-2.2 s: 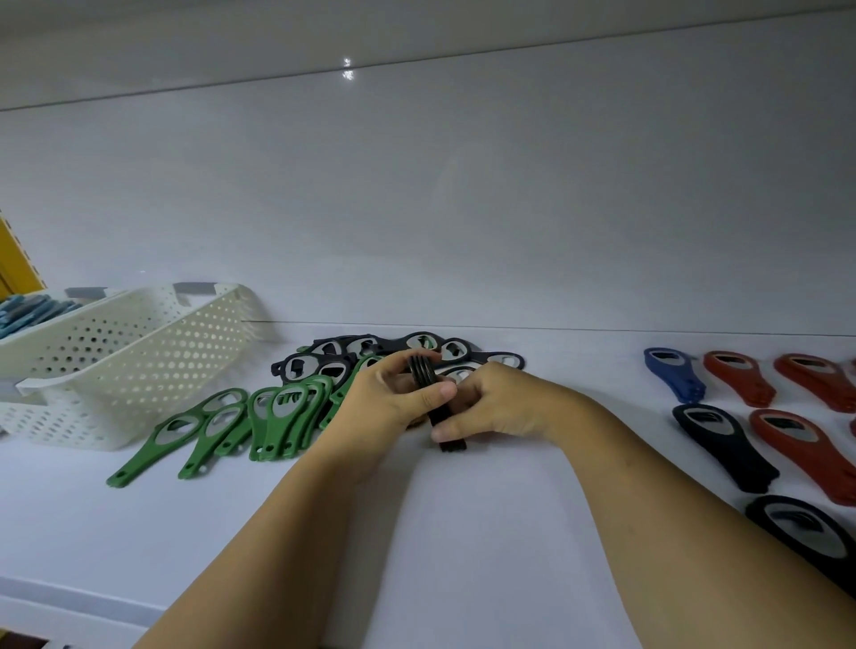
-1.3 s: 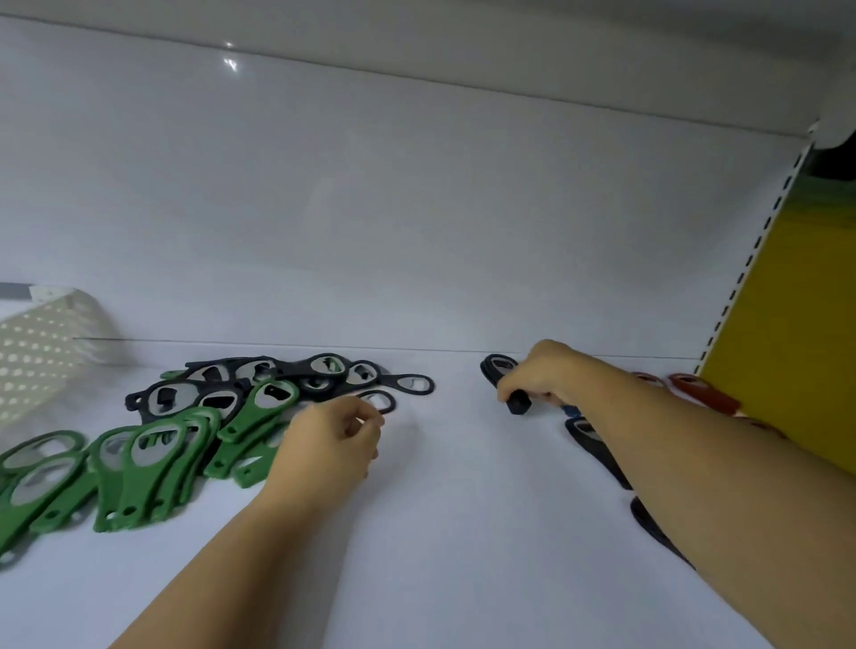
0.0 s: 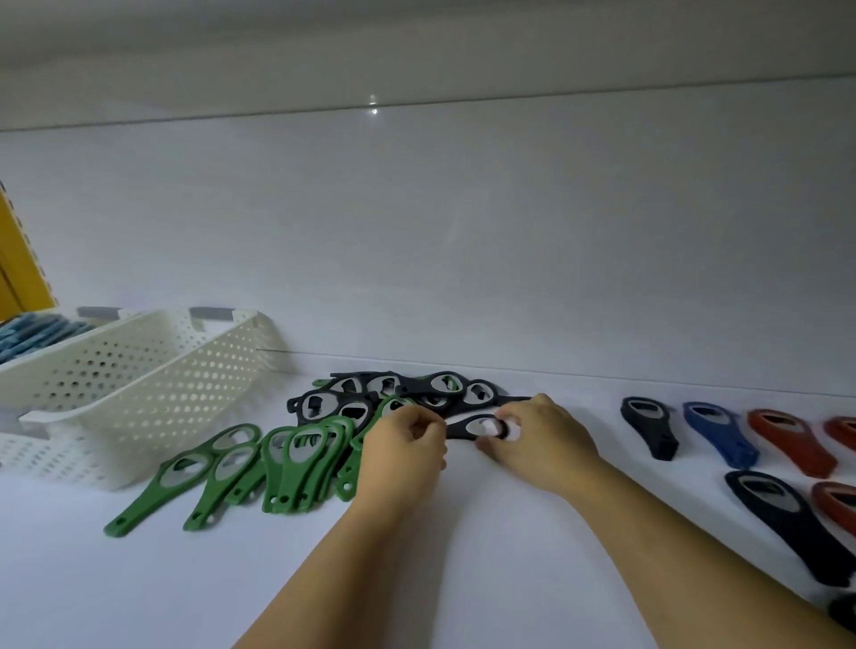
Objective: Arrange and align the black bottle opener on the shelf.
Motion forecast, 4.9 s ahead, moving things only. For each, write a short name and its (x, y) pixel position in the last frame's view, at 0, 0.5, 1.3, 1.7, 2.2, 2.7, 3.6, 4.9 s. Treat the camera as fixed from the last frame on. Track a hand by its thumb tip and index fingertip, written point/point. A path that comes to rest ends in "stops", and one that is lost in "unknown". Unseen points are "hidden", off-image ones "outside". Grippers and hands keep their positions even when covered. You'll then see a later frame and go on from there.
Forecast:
stack of black bottle openers: (473, 428) (485, 432) (447, 425) (451, 427) (449, 437) (428, 436) (427, 449) (426, 446)
black bottle opener: (433, 384) (433, 384) (433, 384) (433, 384) (433, 384) (433, 384) (520, 389) hidden
left hand: (429, 428)/(448, 429) (428, 423)/(447, 421) (452, 421)/(462, 412) (451, 422)/(466, 414) (446, 419)/(465, 401) (437, 434)/(437, 389) (426, 402)/(446, 404) (429, 398)/(449, 427)
right hand: (474, 431)/(492, 427) (490, 440)/(496, 409) (543, 397)/(541, 391) (525, 409)/(551, 407) (518, 374)/(509, 373) (503, 415)/(493, 399) (547, 378)/(552, 371) (491, 403)/(486, 411)

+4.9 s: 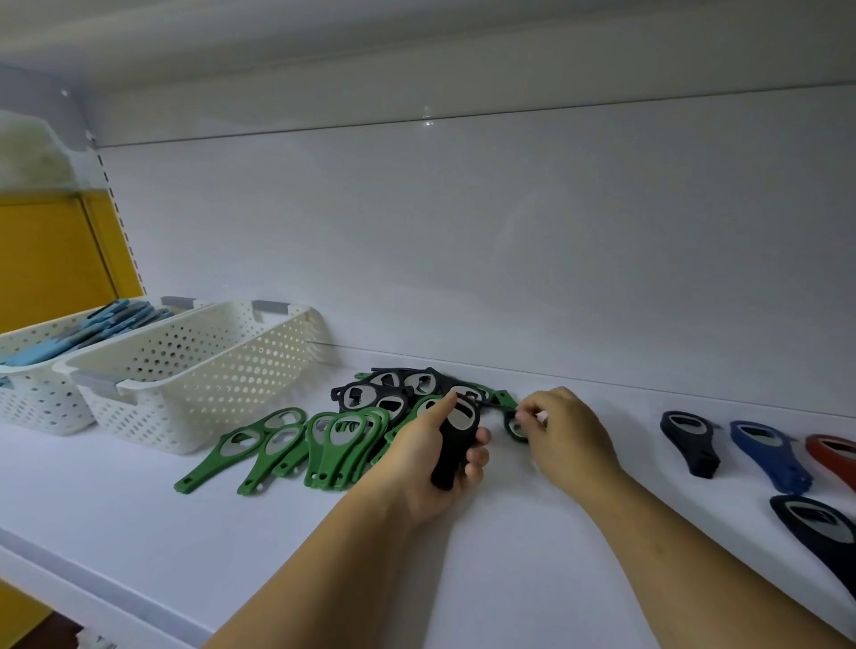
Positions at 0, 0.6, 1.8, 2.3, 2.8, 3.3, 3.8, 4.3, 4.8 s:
stack of black bottle openers: (455, 439) (472, 452) (506, 435) (488, 441) (492, 450) (506, 502) (684, 527) (729, 528) (705, 520)
left hand: (462, 395)/(479, 425) (503, 430)/(513, 420) (546, 447)/(532, 384) (505, 465)/(509, 394) (508, 469)/(511, 410) (525, 496)/(535, 430) (530, 517)/(543, 465) (539, 520)/(547, 509) (442, 383)/(451, 393)
right hand: (523, 406)/(518, 414) (496, 391)/(497, 379) (491, 479)/(505, 481) (470, 491)/(490, 472) (471, 508)/(483, 511) (498, 543)/(514, 568) (670, 558)/(729, 565) (701, 529)/(785, 511) (507, 432)/(514, 454)

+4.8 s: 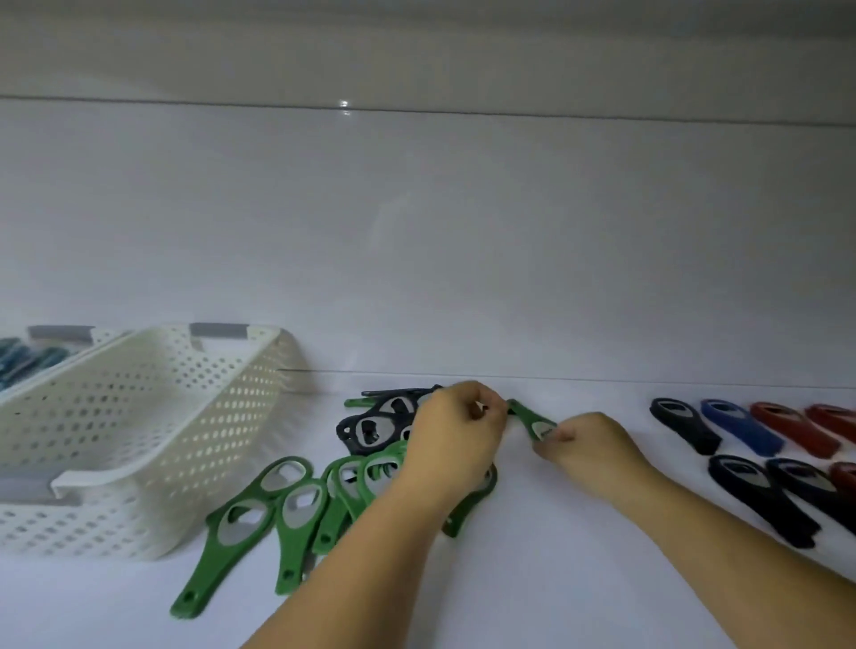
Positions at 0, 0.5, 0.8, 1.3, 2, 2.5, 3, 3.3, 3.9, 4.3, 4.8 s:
stack of black bottle openers: hidden (413, 436) (413, 436) (432, 435) (381, 424) (318, 404) (338, 426) (336, 417) (325, 420) (306, 408) (365, 443)
black bottle opener: (368, 432) (368, 432) hidden hidden hidden (393, 434) (371, 401) hidden hidden hidden hidden
black bottle opener: hidden hidden hidden hidden hidden hidden hidden hidden (394, 430) (407, 410) hidden
left hand: (493, 405)/(509, 416) (361, 378)/(376, 386) (384, 406)/(396, 415) (382, 411)/(396, 412) (392, 401)/(409, 400) (336, 392)/(341, 353) (330, 360)/(355, 369) (339, 394)/(346, 357) (337, 402)/(352, 378) (312, 364)/(333, 363) (405, 439)/(419, 400)
right hand: (539, 443)/(557, 465) (426, 405)/(437, 418) (413, 413)/(432, 420) (426, 414)/(445, 423) (407, 391)/(408, 401) (414, 433)/(419, 413) (382, 418)/(400, 414) (394, 432)/(401, 428) (406, 439)/(409, 439) (433, 395)/(435, 385) (404, 401)/(408, 401)

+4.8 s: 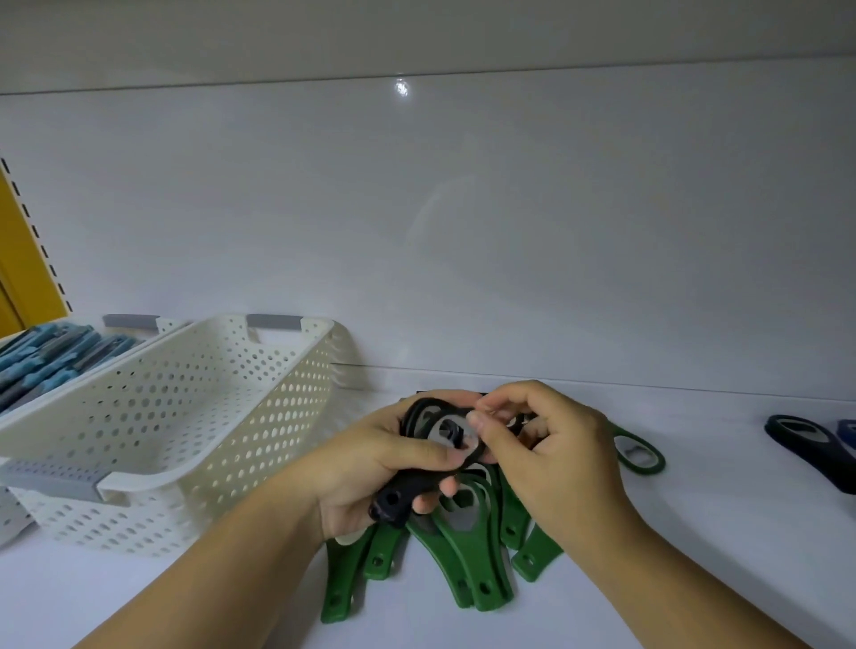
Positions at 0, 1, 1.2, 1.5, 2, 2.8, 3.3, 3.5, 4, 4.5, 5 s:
stack of black bottle openers: (425, 458) (381, 423) (383, 426) (387, 419) (407, 429) (449, 431) (591, 542) (642, 604) (626, 604) (637, 619) (627, 633)
black bottle opener: hidden (466, 441) (468, 440) (463, 421) (430, 409) hidden hidden hidden hidden hidden hidden
left hand: (472, 456)/(487, 409) (388, 371)/(389, 378) (393, 370)/(402, 385) (397, 362)/(420, 388) (364, 344)/(403, 345) (481, 397)/(470, 377) (616, 557)/(621, 425) outside/(705, 496) outside/(678, 488) outside/(693, 503) outside/(660, 533)
right hand: (470, 410)/(475, 410) (494, 436)/(505, 435) (491, 436)/(488, 409) (500, 414)/(492, 415) (478, 410)/(464, 416) (420, 519)/(441, 512) (544, 610)/(591, 635) outside (592, 640)/outside outside outside

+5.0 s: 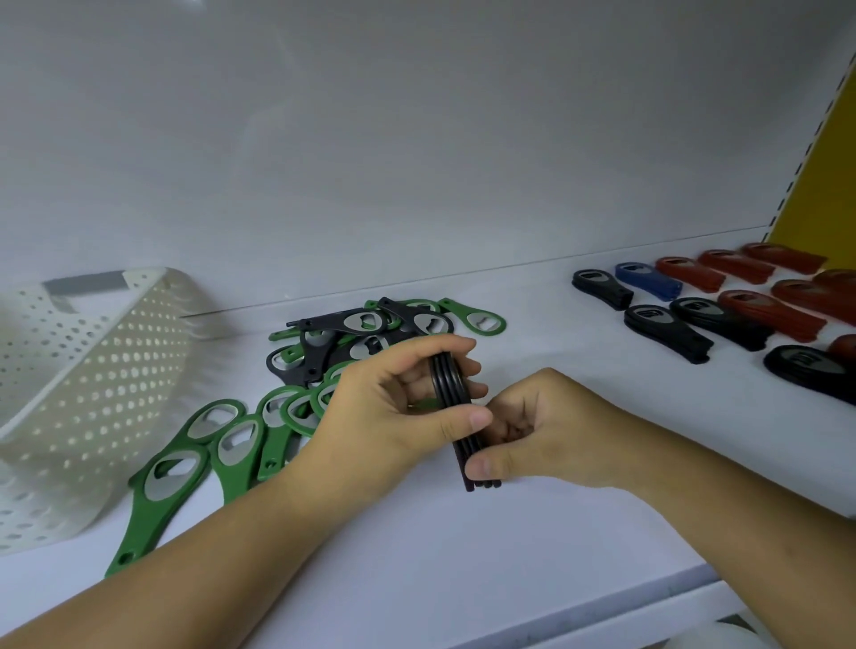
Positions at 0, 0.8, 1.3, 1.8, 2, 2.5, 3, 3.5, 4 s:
stack of black bottle openers: (461, 418) (644, 413) (793, 401) (796, 354) hidden hidden hidden hidden hidden
stack of black bottle openers: (344, 321) (344, 321) (344, 321) (344, 321) (344, 321) (348, 296) (312, 325) (313, 341) (334, 363)
black bottle opener: hidden hidden hidden hidden hidden hidden (414, 318) (427, 289) (337, 364)
left hand: (483, 425)/(482, 349) (509, 525)/(505, 366) (524, 503)/(518, 403) (393, 351)/(412, 345) (276, 307)/(285, 297) (321, 322)/(313, 276) (311, 313)/(325, 312) (301, 308)/(345, 319) (347, 343)/(365, 329)
right hand: (460, 470)/(487, 474) (643, 443)/(729, 435) (787, 427)/(853, 398) (507, 332)/(533, 346) (393, 322)/(390, 311) (368, 288)/(362, 290) (456, 285)/(449, 291) (444, 271)/(446, 284) (349, 312)/(346, 301)

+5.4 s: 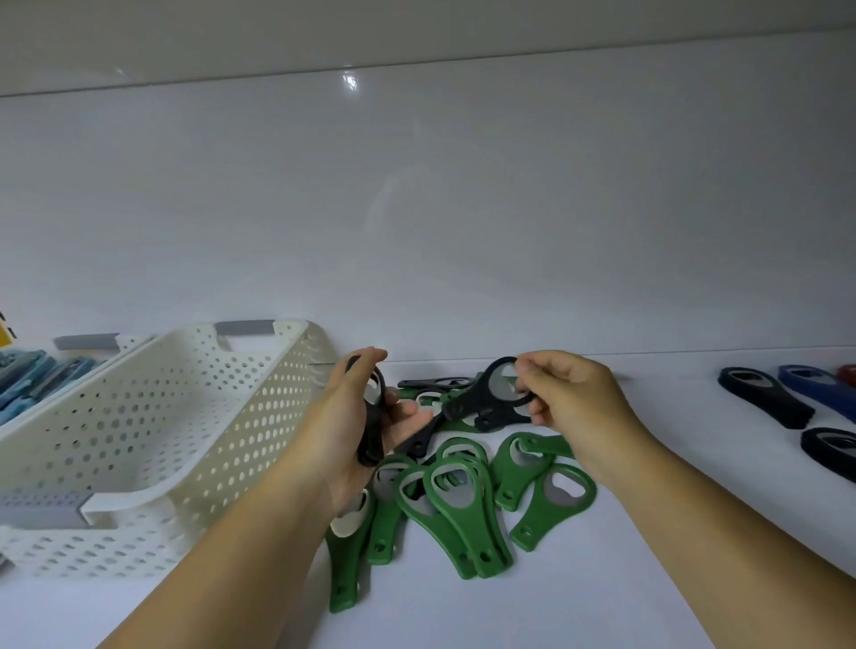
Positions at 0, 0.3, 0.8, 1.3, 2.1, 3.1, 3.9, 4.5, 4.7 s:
stack of black bottle openers: (370, 408) (414, 437) (361, 405) (363, 414) (381, 426) (420, 424) outside outside (835, 609)
black bottle opener: (487, 391) (425, 437) hidden hidden hidden hidden hidden hidden hidden
left hand: (386, 350)/(399, 353) (456, 416)/(466, 393) (372, 355)/(395, 366) (372, 363)/(377, 366) (391, 375)/(404, 379) (419, 348)/(434, 337) outside outside outside
right hand: (516, 364)/(507, 360) (450, 384)/(441, 381) (407, 439)/(399, 402) (422, 430)/(422, 430) (438, 430)/(472, 454) (425, 438)/(447, 468) outside outside outside

